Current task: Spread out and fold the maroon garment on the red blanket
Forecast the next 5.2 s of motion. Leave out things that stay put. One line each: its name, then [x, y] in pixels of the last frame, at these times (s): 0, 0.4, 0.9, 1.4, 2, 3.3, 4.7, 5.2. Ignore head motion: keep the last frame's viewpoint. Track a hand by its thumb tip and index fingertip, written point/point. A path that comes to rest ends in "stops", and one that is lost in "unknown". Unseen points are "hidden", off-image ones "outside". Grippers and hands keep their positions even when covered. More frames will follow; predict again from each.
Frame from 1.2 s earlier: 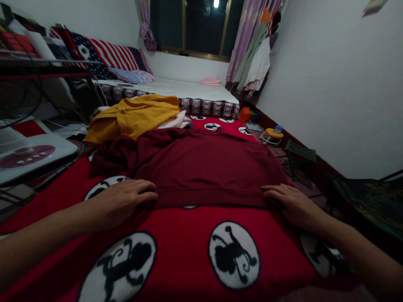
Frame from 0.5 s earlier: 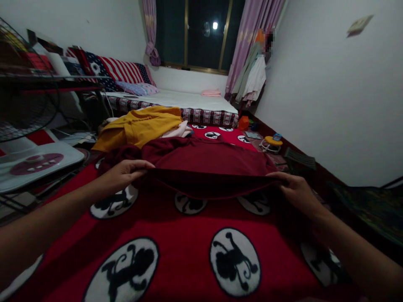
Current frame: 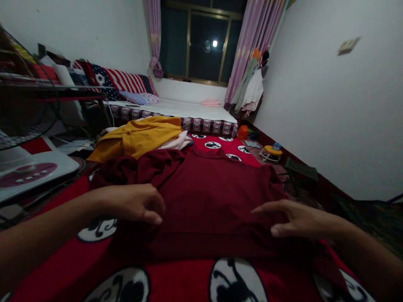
maroon sweatshirt: [211, 200] [207, 203] [208, 201] [205, 199] [208, 199] [224, 195] [206, 198] [208, 196]
left hand: [160, 221]/[160, 219] [208, 172]/[207, 164] [191, 156]/[195, 154] [182, 148]/[183, 150] [205, 175]/[201, 167] [121, 69]/[125, 76] [135, 220]/[142, 209] [152, 219]/[154, 215]
right hand: [270, 232]/[252, 214] [210, 179]/[208, 168] [235, 164]/[237, 160] [225, 168]/[223, 162] [216, 172]/[221, 166] [195, 186]/[193, 187] [196, 159]/[201, 165] [182, 159]/[188, 158]

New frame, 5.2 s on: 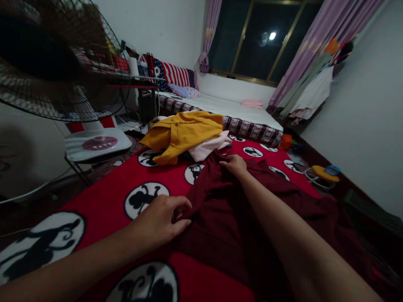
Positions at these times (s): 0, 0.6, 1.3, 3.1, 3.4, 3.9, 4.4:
maroon sweatshirt: [249, 214] [255, 214] [278, 226] [256, 211] [254, 209] [260, 208] [260, 217]
left hand: [189, 220]/[191, 216] [231, 238]/[235, 236] [235, 214]/[233, 205] [239, 200]/[234, 186] [239, 201]/[236, 185] [239, 202]/[237, 185] [238, 200]/[234, 183]
right hand: [220, 160]/[225, 160] [233, 156]/[236, 158] [289, 187]/[281, 183] unknown

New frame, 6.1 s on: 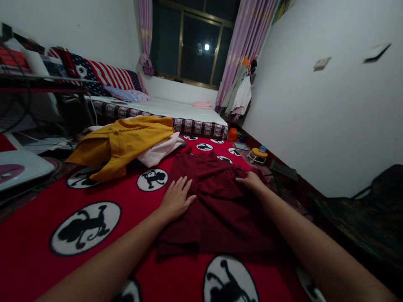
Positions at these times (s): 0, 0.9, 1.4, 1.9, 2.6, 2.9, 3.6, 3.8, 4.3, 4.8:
maroon sweatshirt: [227, 206] [222, 205] [220, 205] [223, 203] [218, 205] [215, 208] [223, 204] [223, 203] [220, 207] [226, 198]
left hand: [194, 196]/[192, 181] [196, 198]/[198, 192] [195, 197]/[199, 192] [198, 201]/[200, 185] [184, 189]/[187, 178] [178, 186]/[183, 181] [200, 200]/[200, 202] [214, 240]/[197, 220] [194, 223]/[191, 213] [175, 258]/[183, 238]

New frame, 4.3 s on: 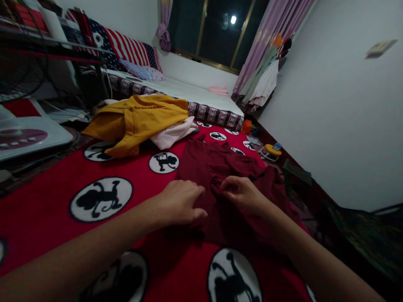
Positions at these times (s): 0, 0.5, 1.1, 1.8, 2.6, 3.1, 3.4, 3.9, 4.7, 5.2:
maroon sweatshirt: [233, 201] [240, 194] [240, 190] [232, 196] [226, 192] [223, 188] [220, 190] [228, 199] [233, 198] [236, 199]
left hand: [204, 213]/[201, 203] [183, 243]/[192, 226] [193, 202]/[196, 204] [200, 213]/[206, 213] [213, 231]/[213, 232] [209, 181]/[203, 165] [213, 184]/[208, 168] [213, 185]/[208, 168] [213, 186]/[210, 170] [213, 184]/[209, 166]
right hand: [227, 193]/[221, 191] [214, 225]/[214, 221] [216, 209]/[214, 214] [225, 163]/[220, 161] [215, 150]/[214, 148] [207, 140]/[210, 143] [194, 143]/[193, 141] [223, 166]/[217, 161] [246, 171]/[252, 180] unknown

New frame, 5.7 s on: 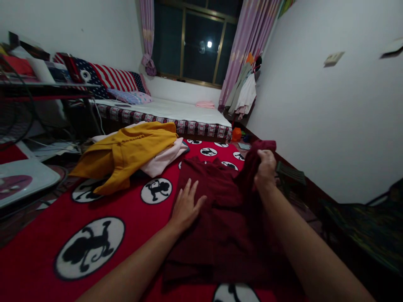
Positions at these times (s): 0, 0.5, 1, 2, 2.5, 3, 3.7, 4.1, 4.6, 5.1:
maroon sweatshirt: [227, 218] [220, 220] [218, 220] [229, 225] [232, 224] [227, 221] [219, 221] [221, 222] [220, 219] [219, 219]
left hand: [202, 195]/[196, 181] [174, 182]/[163, 172] [164, 178]/[165, 171] [222, 207]/[224, 211] [224, 214]/[228, 213] [227, 210]/[233, 205] [165, 184]/[161, 187] [215, 167]/[219, 165] [206, 187]/[201, 182] [193, 177]/[196, 175]
right hand: [258, 153]/[259, 157] [217, 190]/[213, 186] [231, 176]/[227, 172] [228, 170]/[226, 169] [227, 168]/[225, 168] [222, 176]/[224, 170] [187, 195]/[190, 181] [244, 174]/[226, 173] [224, 186]/[228, 177] [219, 172]/[219, 169]

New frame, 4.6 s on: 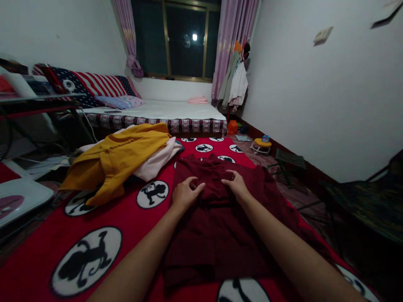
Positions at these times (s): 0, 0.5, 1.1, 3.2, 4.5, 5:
left hand: [203, 184]/[197, 179] [187, 176]/[190, 174] [194, 187]/[196, 181] [193, 155]/[198, 165] unknown
right hand: [221, 180]/[224, 171] [214, 168]/[214, 165] [215, 171]/[214, 164] [230, 166]/[225, 165] unknown

